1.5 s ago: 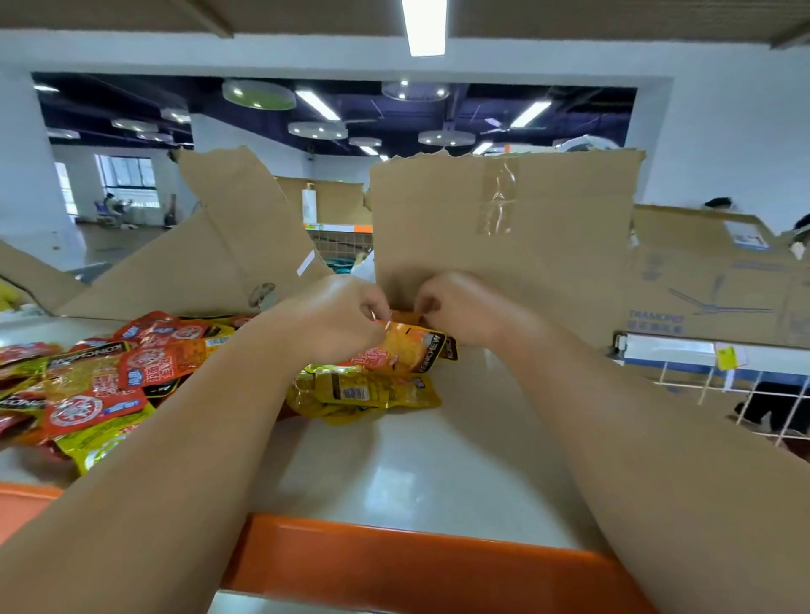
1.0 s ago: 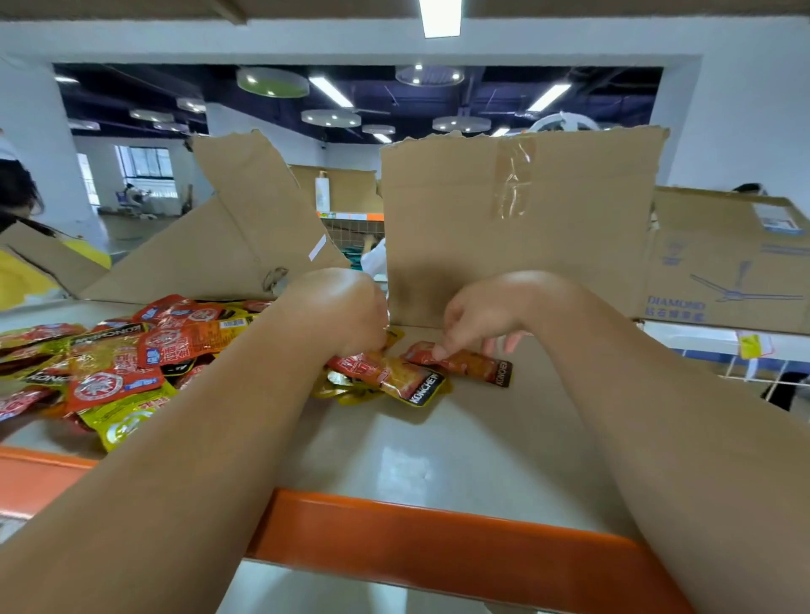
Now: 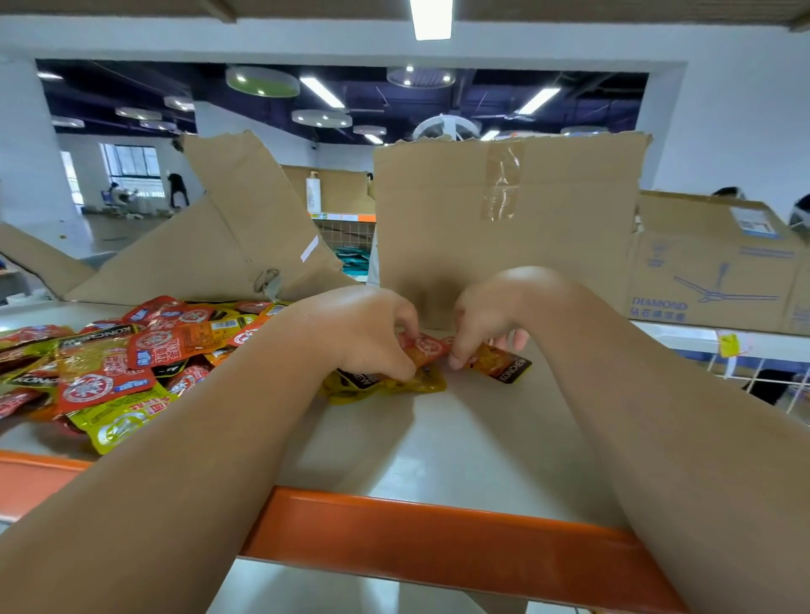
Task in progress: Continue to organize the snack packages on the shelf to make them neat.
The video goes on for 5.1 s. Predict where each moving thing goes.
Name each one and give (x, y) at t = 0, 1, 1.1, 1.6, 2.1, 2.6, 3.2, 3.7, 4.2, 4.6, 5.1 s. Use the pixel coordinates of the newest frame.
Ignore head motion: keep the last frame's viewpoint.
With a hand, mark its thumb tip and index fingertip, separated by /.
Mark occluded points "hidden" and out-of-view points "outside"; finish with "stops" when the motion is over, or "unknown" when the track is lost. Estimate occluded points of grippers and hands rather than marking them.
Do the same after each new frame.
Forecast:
red snack packet: (395, 360) outside outside outside (780, 613) (735, 607) (725, 607) outside (747, 605) stops
red snack packet: (489, 358) outside outside outside outside outside outside outside outside outside outside
left hand: (410, 369)/(422, 337) outside outside outside outside outside/(799, 610) outside outside/(803, 613) outside outside outside
right hand: (449, 371)/(470, 358) outside outside outside outside outside outside outside outside outside outside

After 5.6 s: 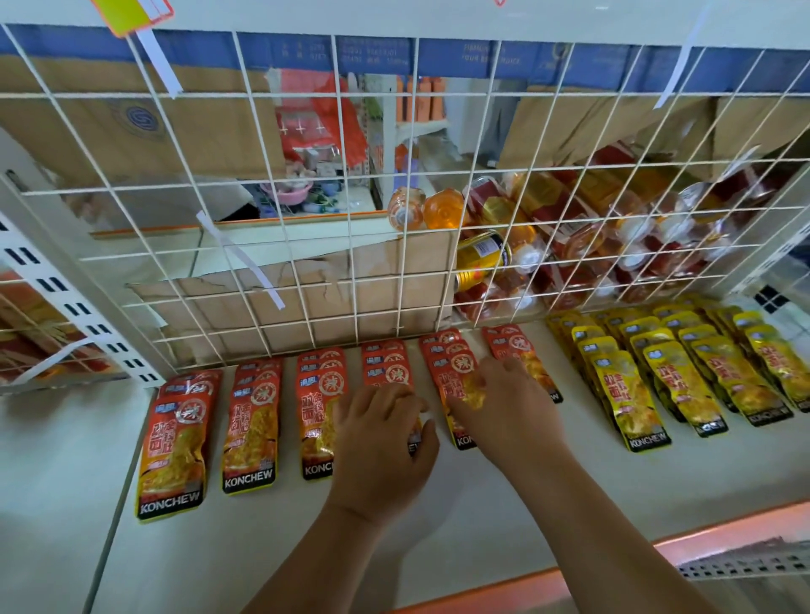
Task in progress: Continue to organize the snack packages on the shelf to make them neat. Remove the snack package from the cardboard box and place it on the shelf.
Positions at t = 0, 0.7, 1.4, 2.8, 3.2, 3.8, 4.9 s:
left hand: (426, 421)/(422, 412) (460, 450)/(427, 393) unknown
right hand: (447, 393)/(474, 373) (509, 415)/(508, 394) unknown

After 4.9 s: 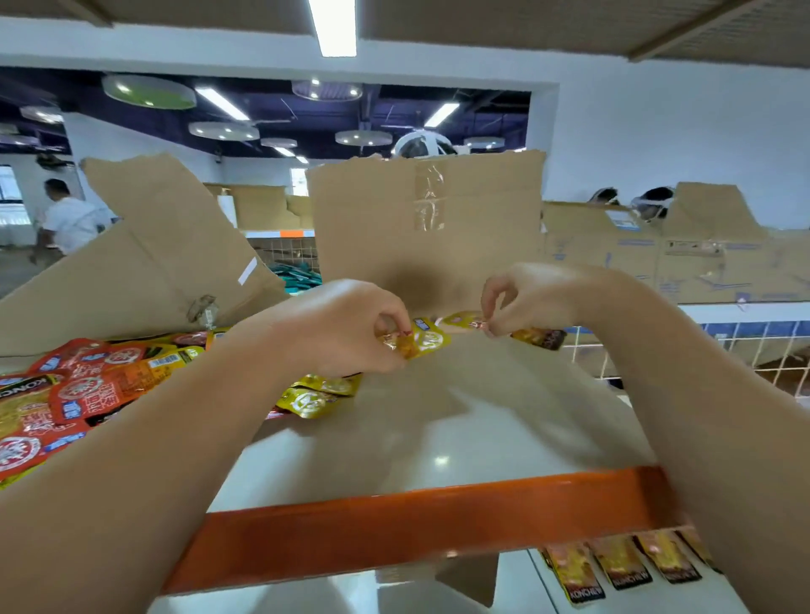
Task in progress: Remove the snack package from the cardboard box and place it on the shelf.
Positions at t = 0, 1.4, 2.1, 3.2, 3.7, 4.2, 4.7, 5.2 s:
yellow snack packet: (411, 339) outside outside outside outside outside stops
yellow snack packet: (506, 328) outside outside outside outside outside outside outside
left hand: (399, 361)/(412, 335) outside outside outside outside outside stops
right hand: (486, 336)/(490, 325) outside outside outside outside outside outside outside

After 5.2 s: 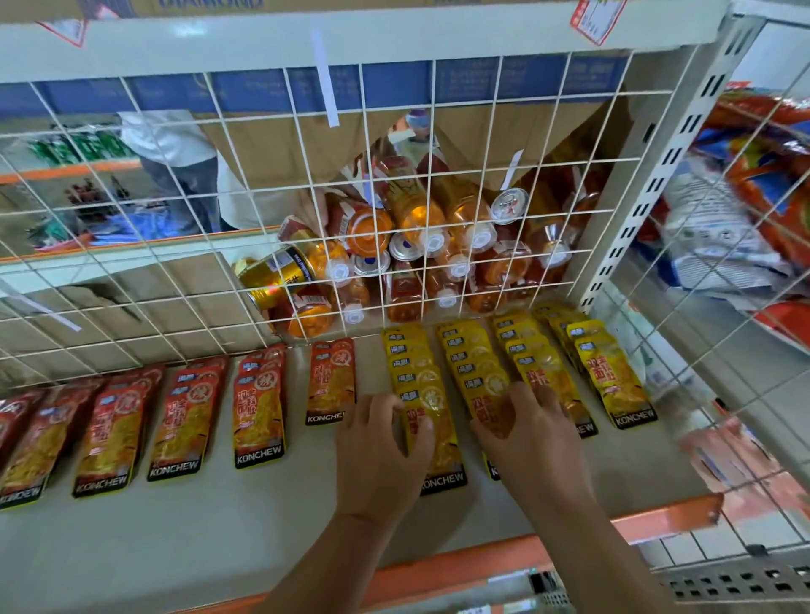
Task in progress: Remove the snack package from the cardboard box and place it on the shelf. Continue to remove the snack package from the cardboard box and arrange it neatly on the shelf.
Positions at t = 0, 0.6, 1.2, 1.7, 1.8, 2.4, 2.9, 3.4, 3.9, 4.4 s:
left hand: (424, 419)/(405, 414) (427, 430)/(409, 414) (213, 510)/(187, 471) unknown
right hand: (473, 422)/(503, 402) (499, 414)/(522, 398) (319, 446)/(346, 416) unknown

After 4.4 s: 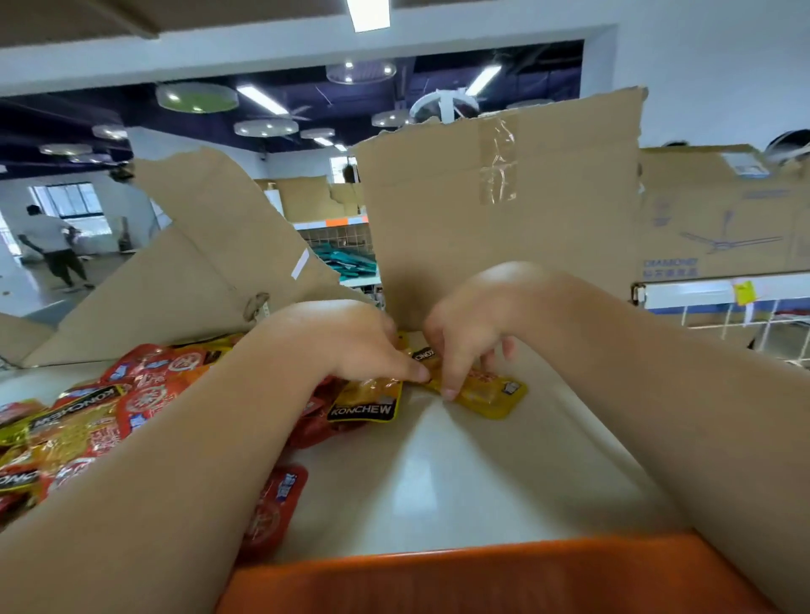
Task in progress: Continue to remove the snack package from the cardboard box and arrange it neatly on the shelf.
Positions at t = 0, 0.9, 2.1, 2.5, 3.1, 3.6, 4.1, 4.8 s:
yellow snack packet: (370, 390) (380, 393) outside outside outside outside outside outside
yellow snack packet: (471, 384) (492, 372) outside hidden outside outside outside outside
left hand: (428, 372)/(394, 355) (423, 395)/(427, 339) outside outside outside outside outside outside
right hand: (447, 401)/(454, 371) (445, 372)/(489, 351) outside unknown

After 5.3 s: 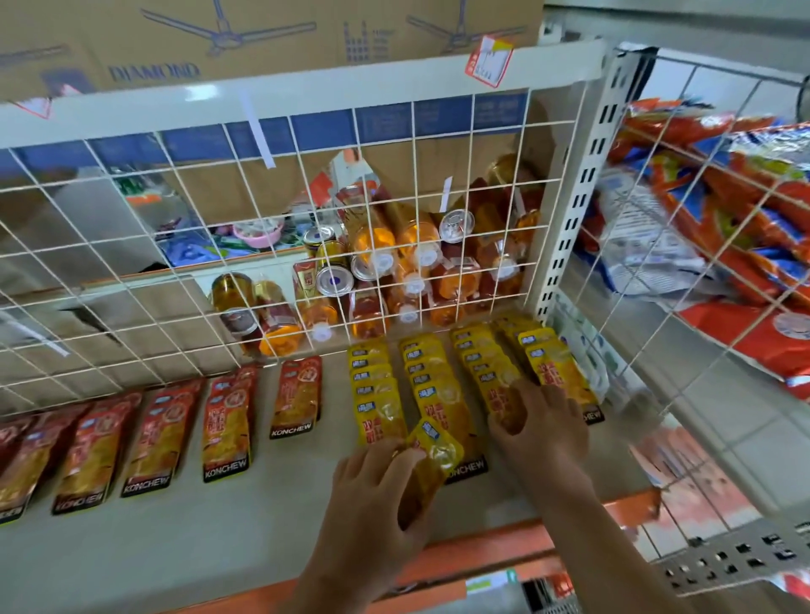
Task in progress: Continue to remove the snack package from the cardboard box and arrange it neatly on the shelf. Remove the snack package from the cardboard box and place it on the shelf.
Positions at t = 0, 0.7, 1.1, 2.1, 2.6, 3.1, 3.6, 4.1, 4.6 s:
yellow snack packet: (428, 463) (417, 461) (441, 450) (565, 384) (563, 385) (565, 388) (569, 400) stops
yellow snack packet: (504, 400) (516, 412) (516, 412) (516, 412) (516, 412) (516, 412) (499, 400) stops
left hand: (436, 516)/(426, 458) (437, 506)/(416, 455) (430, 524)/(437, 479) (424, 493)/(410, 443) (424, 493)/(410, 445) (424, 494)/(412, 447) (422, 496)/(415, 448) (423, 500)/(417, 454) (424, 500)/(419, 458)
right hand: (492, 416)/(514, 385) (442, 511)/(435, 486) (433, 488)/(461, 427) (558, 405)/(583, 380) (554, 408)/(581, 382) (558, 404)/(581, 379) (502, 407)/(502, 398) (506, 426)/(498, 406) (488, 415)/(494, 384)

